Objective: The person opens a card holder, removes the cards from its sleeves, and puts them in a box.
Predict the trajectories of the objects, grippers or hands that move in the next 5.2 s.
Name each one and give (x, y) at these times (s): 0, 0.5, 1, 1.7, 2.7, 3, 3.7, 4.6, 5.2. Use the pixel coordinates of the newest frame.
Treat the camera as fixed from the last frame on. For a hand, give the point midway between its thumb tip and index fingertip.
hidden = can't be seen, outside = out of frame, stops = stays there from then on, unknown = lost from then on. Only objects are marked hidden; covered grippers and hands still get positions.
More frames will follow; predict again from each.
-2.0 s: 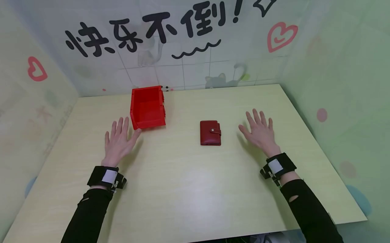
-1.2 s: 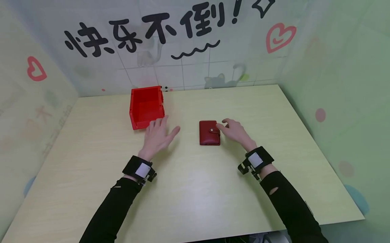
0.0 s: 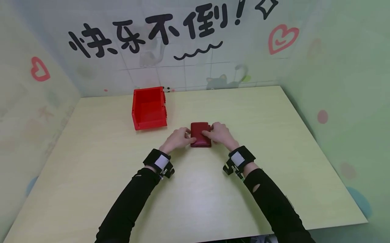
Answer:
dark red card holder: (200, 135) (194, 136) (193, 139) (196, 145) stops
left hand: (191, 136) (185, 137) (183, 140) (188, 145) (190, 141) (192, 141) (191, 142) (190, 142) (199, 143)
right hand: (204, 133) (197, 134) (196, 137) (199, 141) (198, 143) (201, 142) (215, 141) (218, 143) (213, 145)

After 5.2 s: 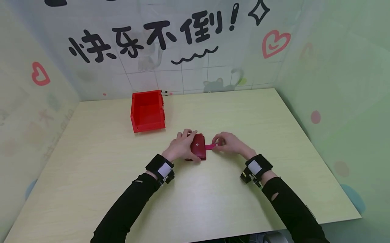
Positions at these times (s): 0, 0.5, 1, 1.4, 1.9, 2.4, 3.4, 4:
left hand: (196, 145) (201, 143) (204, 143) (198, 141) (181, 140) (174, 144) (179, 148) (187, 147)
right hand: (210, 146) (212, 147) (215, 147) (213, 146) (213, 147) (214, 147) (203, 142) (203, 146)

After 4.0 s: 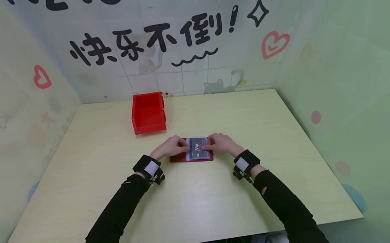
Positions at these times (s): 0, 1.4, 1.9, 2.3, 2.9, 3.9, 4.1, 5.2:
black VIP card: (198, 148) (198, 149) (198, 149) (194, 149) (190, 149) (185, 147) (183, 144) (157, 114)
left hand: (188, 148) (187, 148) (187, 147) (184, 147) (180, 148) (178, 144) (176, 141) (150, 112)

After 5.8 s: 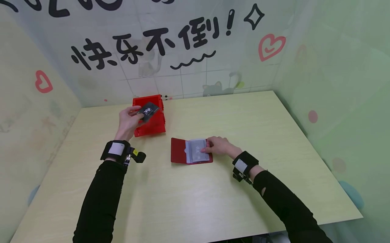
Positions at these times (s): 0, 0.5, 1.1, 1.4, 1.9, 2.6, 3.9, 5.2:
black VIP card: (147, 111) (148, 111) (155, 118) stops
left hand: (142, 111) (144, 114) (154, 122) (155, 124) (156, 122) (189, 142) (187, 138) (182, 148)

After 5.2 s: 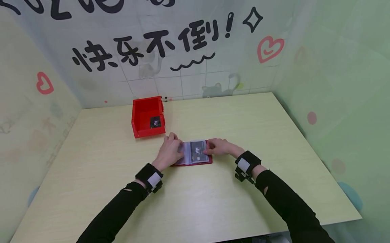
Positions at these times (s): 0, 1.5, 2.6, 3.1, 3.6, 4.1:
black VIP card: (198, 151) (198, 152) (196, 154) (195, 153) (190, 153) (188, 151)

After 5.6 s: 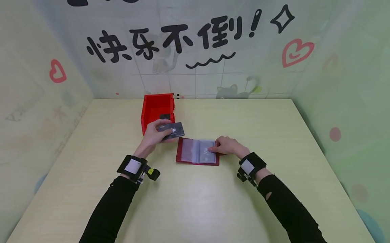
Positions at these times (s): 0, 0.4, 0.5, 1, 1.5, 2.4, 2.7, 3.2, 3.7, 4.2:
black VIP card: (172, 131) (157, 117) (157, 114) (158, 114) (164, 117) stops
left hand: (170, 125) (154, 113) (150, 111) (156, 115) (162, 119) (165, 126) (168, 119) (200, 147) (203, 152) (202, 151)

